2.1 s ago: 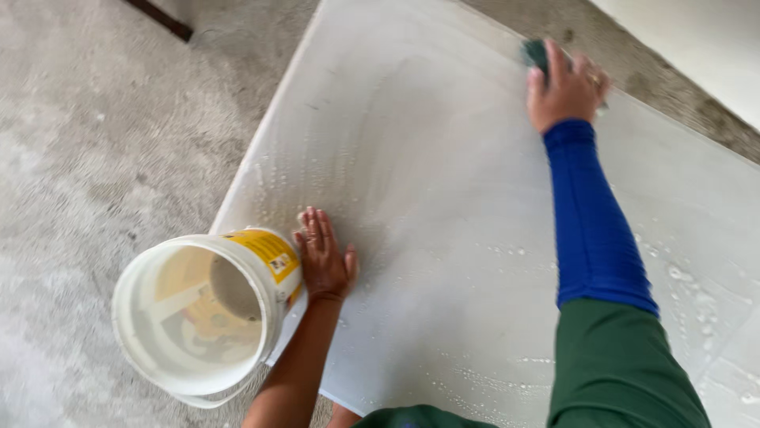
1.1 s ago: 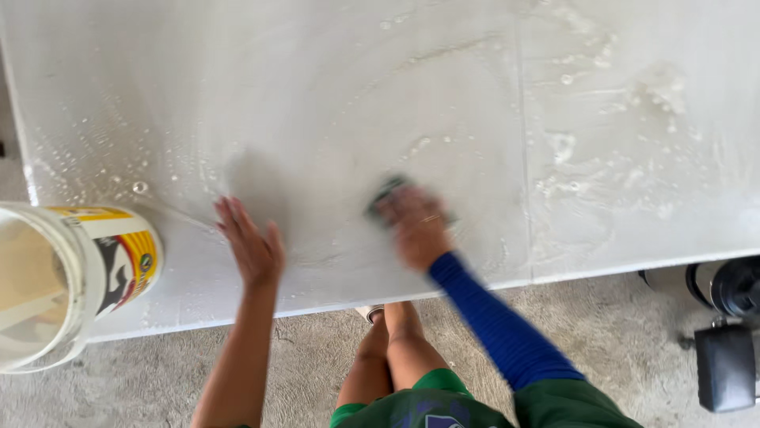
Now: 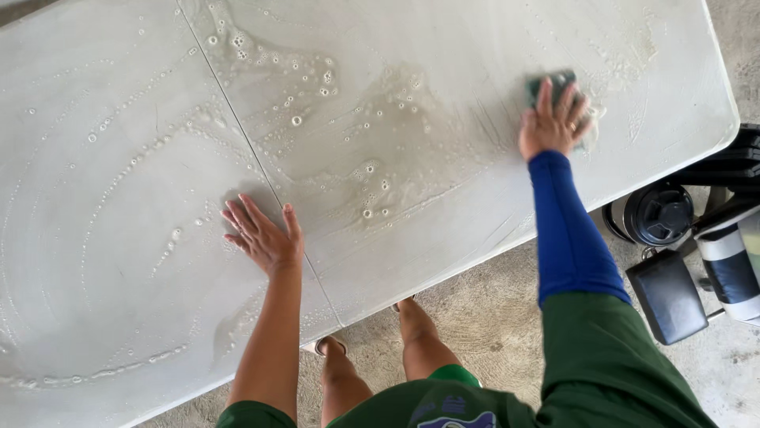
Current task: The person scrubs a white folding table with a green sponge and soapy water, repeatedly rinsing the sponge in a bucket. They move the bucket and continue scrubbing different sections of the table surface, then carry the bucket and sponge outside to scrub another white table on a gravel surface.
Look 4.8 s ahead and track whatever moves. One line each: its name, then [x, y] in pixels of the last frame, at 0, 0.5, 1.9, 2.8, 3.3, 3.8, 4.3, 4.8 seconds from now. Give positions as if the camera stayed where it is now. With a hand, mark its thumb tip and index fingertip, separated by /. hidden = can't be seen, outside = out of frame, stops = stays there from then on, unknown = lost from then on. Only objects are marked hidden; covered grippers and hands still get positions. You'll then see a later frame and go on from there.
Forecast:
green sponge: [556, 105] [305, 187] [383, 113] outside outside outside [252, 41] outside
left hand: [286, 203]/[238, 196] [268, 210]/[243, 199] [261, 126]/[228, 116] [255, 137]/[222, 126] [259, 136]/[223, 123] [268, 136]/[229, 123] [262, 137]/[222, 122] [260, 138]/[220, 125]
right hand: [530, 110]/[547, 78] [297, 208]/[273, 188] [382, 139]/[364, 110] outside outside outside [238, 70]/[225, 67] outside

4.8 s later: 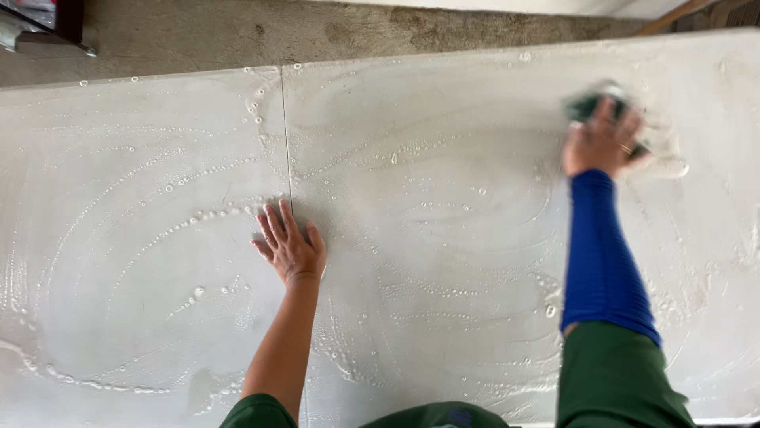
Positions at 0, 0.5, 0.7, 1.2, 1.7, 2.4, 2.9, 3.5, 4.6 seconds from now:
green sponge: [606, 122] [407, 329] [562, 292] [439, 335] [674, 328] [688, 348] [643, 391] [694, 380] [700, 227]
left hand: [308, 225]/[280, 202] [300, 218]/[276, 199] [299, 216]/[275, 197] [404, 266]/[395, 227] [527, 311]/[515, 270] [610, 287]/[573, 247] [610, 287]/[577, 246] [609, 286]/[575, 244] [605, 302]/[584, 264]
right hand: [575, 122]/[608, 94] [394, 346]/[391, 315] [545, 298]/[554, 274] [413, 343]/[424, 310] [642, 321]/[675, 299] [652, 353]/[690, 320] [614, 386]/[649, 361] [689, 356]/[732, 366] [683, 223]/[739, 207]

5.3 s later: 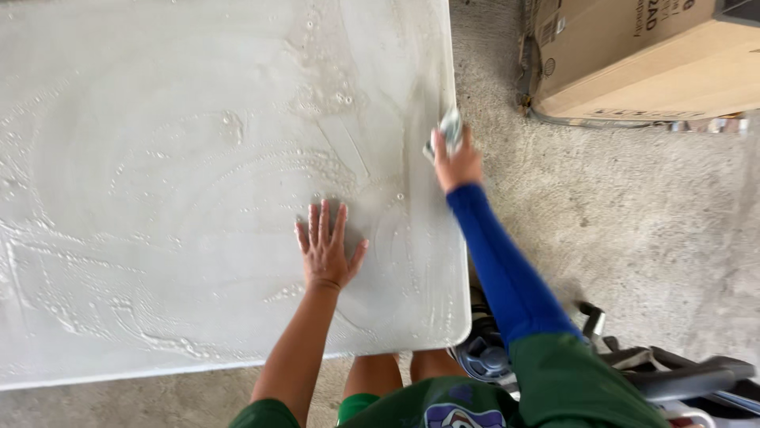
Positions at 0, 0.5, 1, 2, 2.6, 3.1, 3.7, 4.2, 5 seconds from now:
green sponge: [445, 138] [448, 275] [438, 164] [396, 66] [441, 266] [434, 39] [282, 39] [387, 55] [335, 238]
left hand: [365, 241]/[341, 205] [364, 231]/[341, 195] [363, 241]/[339, 205] [366, 245]/[343, 207] [367, 237]/[344, 201] [369, 250]/[346, 213] [365, 250]/[342, 214] [368, 240]/[345, 203] [259, 287]/[235, 266]
right hand: [438, 124]/[457, 109] [432, 274]/[485, 242] [429, 147]/[468, 144] [374, 95]/[357, 53] [407, 271]/[434, 229] [414, 18]/outside [256, 91]/[227, 21] [375, 50]/outside [324, 259]/[329, 222]

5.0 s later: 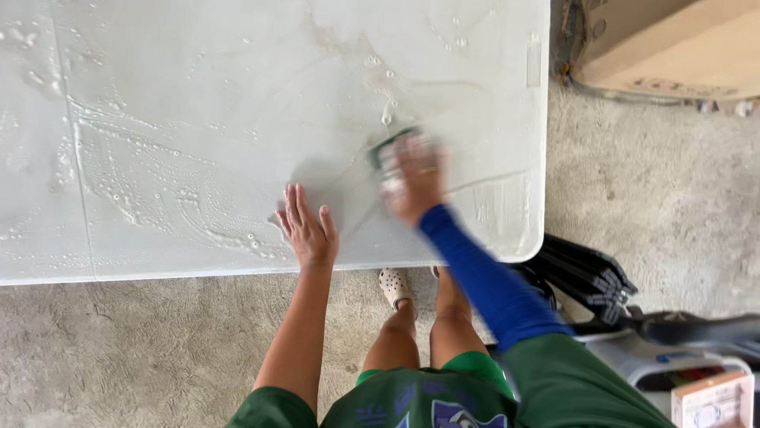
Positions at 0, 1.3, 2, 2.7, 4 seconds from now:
green sponge: [401, 160] [506, 127] [512, 86] outside outside
left hand: [323, 204]/[297, 184] [340, 199]/[307, 176] [401, 84]/[362, 69] [402, 95]/[360, 79] [404, 94]/[363, 77]
right hand: [386, 185]/[399, 142] [477, 144]/[497, 105] [494, 106]/[504, 68] outside outside

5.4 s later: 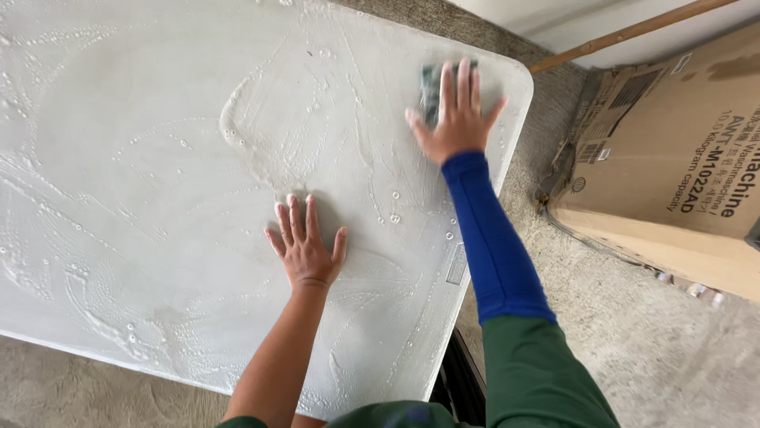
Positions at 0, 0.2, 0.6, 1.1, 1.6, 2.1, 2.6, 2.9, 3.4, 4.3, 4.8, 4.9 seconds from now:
green sponge: [449, 93] [448, 73] [453, 131] [453, 101] [368, 133] [432, 79] [419, 100] [422, 78] [414, 108] [501, 87] [443, 280] [433, 309]
left hand: [343, 229]/[309, 197] [341, 228]/[307, 197] [340, 230]/[307, 199] [340, 230]/[306, 199] [341, 228]/[306, 197] [345, 231]/[312, 200] [348, 234]/[315, 202] [347, 234]/[314, 202] [342, 232]/[309, 201] [337, 224]/[301, 193] [338, 211]/[301, 178] [337, 209]/[301, 176]
right hand: [411, 114]/[451, 68] [408, 96]/[447, 50] [426, 139]/[452, 100] [423, 114]/[441, 74] [341, 153]/[338, 110] [395, 91]/[419, 47] [380, 113]/[405, 64] [380, 94]/[407, 46] [375, 118]/[396, 70] [501, 59]/[524, 75] [444, 263]/[466, 275] [434, 297]/[450, 310]

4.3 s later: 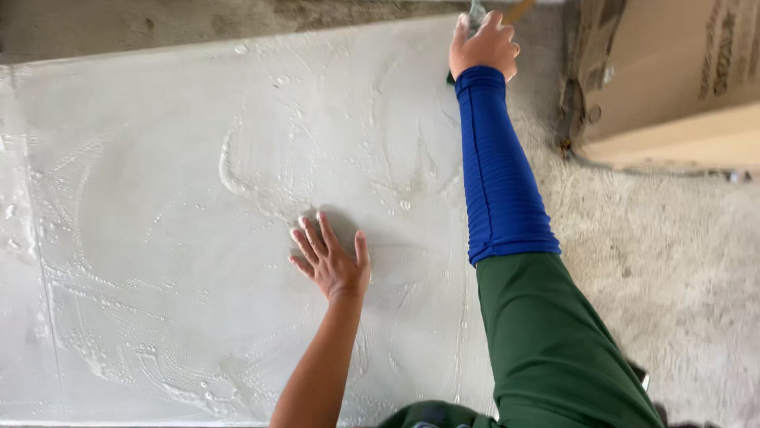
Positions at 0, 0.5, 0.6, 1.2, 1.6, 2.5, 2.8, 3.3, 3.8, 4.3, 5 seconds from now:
green sponge: [470, 42] [483, 252] [484, 285] [477, 326] [452, 152] [449, 140] [465, 264] [470, 257] [516, 342] [330, 368] [419, 351]
left hand: [360, 232]/[318, 215] [355, 218]/[312, 200] [354, 217]/[311, 198] [348, 218]/[302, 200] [335, 226]/[293, 207] [334, 228]/[291, 209] [340, 228]/[296, 210] [344, 219]/[300, 201] [342, 316]/[337, 276] [218, 351]/[194, 316] [222, 357]/[198, 328]
right hand: [459, 15]/[489, 21] [477, 234]/[505, 239] [480, 271]/[502, 280] [474, 310]/[498, 310] [452, 134]/[474, 145] [449, 124]/[472, 125] [457, 260]/[480, 243] [466, 246]/[494, 236] [524, 327]/[520, 322] [351, 365]/[370, 359] [414, 341]/[453, 346]

